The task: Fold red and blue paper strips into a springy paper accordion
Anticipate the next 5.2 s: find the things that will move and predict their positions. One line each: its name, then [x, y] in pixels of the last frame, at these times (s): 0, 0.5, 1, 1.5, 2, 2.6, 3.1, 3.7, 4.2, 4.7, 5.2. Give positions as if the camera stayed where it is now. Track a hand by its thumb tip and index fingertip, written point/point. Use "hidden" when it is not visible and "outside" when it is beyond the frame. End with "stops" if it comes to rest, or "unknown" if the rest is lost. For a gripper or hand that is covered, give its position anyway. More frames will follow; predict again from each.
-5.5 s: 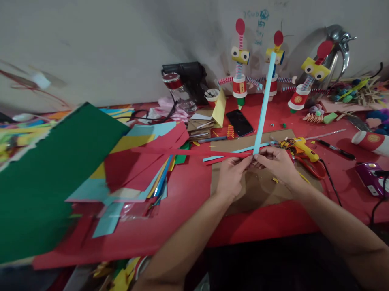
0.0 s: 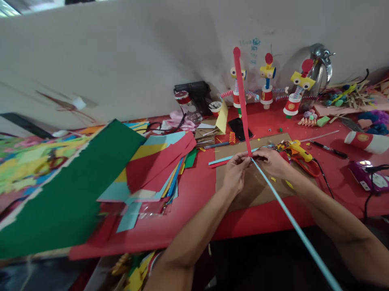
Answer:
light blue paper strip: [281, 202] [298, 141] [298, 145] [294, 187] [285, 199] [277, 200] [295, 164] [297, 154] [299, 163] [298, 145] [287, 142]
red paper strip: [243, 107] [231, 126] [192, 129] [187, 191] [180, 177] [175, 163] [188, 151] [219, 114] [216, 110] [231, 109] [227, 110]
left hand: [253, 158]/[247, 155] [252, 156]/[247, 156] [248, 157]/[243, 157] [248, 161]/[246, 162] [251, 161]/[246, 163] [249, 159]/[245, 158] [248, 157]/[243, 158] [249, 154]/[248, 153] [250, 157]/[250, 155] [250, 159]/[249, 157] [251, 156]/[248, 157]
right hand: [252, 162]/[246, 163] [249, 157]/[249, 158] [248, 157]/[248, 158] [252, 164]/[248, 159] [250, 162]/[247, 163] [250, 161]/[247, 159] [249, 159]/[249, 158] [249, 155]/[250, 157] [249, 157]/[251, 158] [250, 156]/[256, 160] [248, 156]/[249, 158]

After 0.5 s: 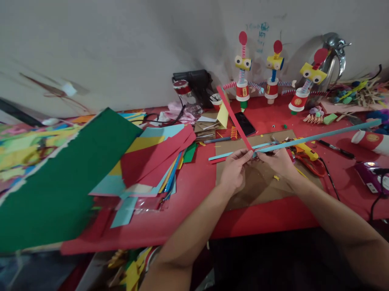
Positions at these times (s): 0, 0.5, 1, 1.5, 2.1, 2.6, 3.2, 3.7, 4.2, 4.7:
light blue paper strip: [307, 139] [308, 143] [303, 189] [293, 201] [284, 202] [304, 164] [307, 153] [307, 162] [308, 144] [296, 139]
red paper strip: [235, 120] [193, 122] [187, 189] [179, 173] [173, 158] [187, 145] [223, 106] [219, 102] [236, 102] [231, 102]
left hand: [256, 153]/[251, 153] [251, 154]/[247, 153] [252, 158]/[250, 160] [256, 159]/[250, 161] [253, 157]/[249, 155] [253, 154]/[247, 155] [253, 151]/[252, 150] [254, 154]/[254, 151] [254, 156]/[253, 154] [255, 153]/[252, 154]
right hand: [253, 154]/[253, 155] [252, 154]/[252, 155] [256, 162]/[253, 157] [255, 159]/[252, 161] [255, 158]/[251, 156] [253, 156]/[253, 155] [253, 152]/[254, 154] stops

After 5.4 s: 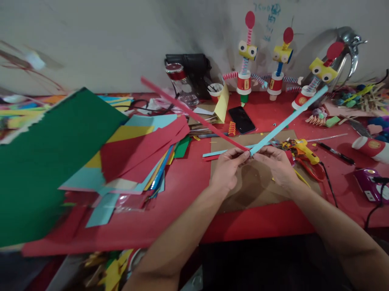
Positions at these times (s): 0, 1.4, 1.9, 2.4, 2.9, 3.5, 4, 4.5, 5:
light blue paper strip: [289, 121] [181, 124] [263, 105] [261, 107] [258, 110] [260, 103] [254, 102] [244, 104] [242, 115]
red paper strip: [204, 122] hidden [206, 142] [188, 150] [177, 168] [181, 179] [309, 212] [321, 171] [310, 145]

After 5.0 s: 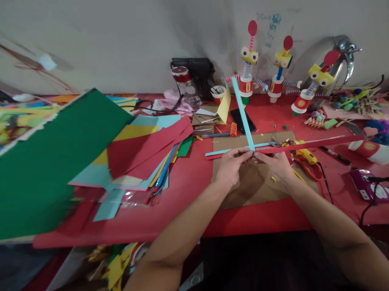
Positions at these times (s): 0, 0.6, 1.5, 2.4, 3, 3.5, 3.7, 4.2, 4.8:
light blue paper strip: [244, 116] [235, 117] [225, 114] [228, 126] [215, 121] [218, 135] [201, 131] [316, 167] [313, 141]
red paper strip: [307, 145] [304, 135] [297, 129] [288, 124] [289, 121] [279, 124] [278, 122] [268, 110] [236, 107]

